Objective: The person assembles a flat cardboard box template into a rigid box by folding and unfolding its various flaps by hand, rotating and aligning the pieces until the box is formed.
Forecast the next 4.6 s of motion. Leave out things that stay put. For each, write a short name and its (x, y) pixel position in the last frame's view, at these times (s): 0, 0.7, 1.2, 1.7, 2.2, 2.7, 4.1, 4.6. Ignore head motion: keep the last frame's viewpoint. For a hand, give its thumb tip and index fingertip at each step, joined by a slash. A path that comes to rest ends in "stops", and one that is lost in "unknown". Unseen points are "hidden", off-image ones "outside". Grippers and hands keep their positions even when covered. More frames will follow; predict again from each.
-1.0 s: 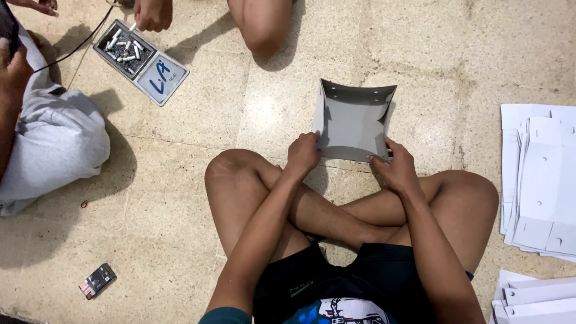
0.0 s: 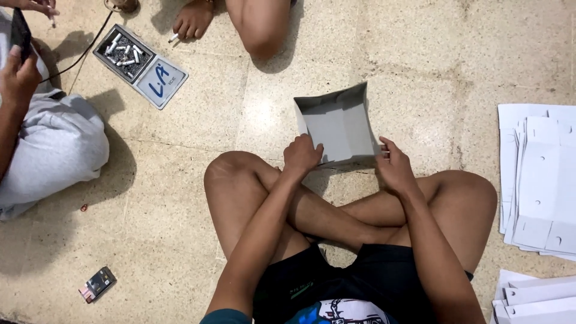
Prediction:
gray cardboard box: (337, 126) (346, 130) (353, 114) (353, 111) (341, 125) (341, 124) (305, 124) (286, 123)
left hand: (319, 145)/(307, 146) (311, 155)/(307, 152) (328, 148)/(314, 127) (316, 139)/(306, 142) (314, 137)/(302, 133) (320, 144)/(302, 127) (312, 161)/(315, 163) (315, 163)/(303, 139)
right hand: (378, 159)/(381, 139) (379, 162)/(376, 172) (373, 163)/(383, 137) (378, 160)/(391, 136) (374, 163)/(406, 130) (368, 159)/(368, 163) (359, 174)/(364, 150) (365, 169)/(367, 152)

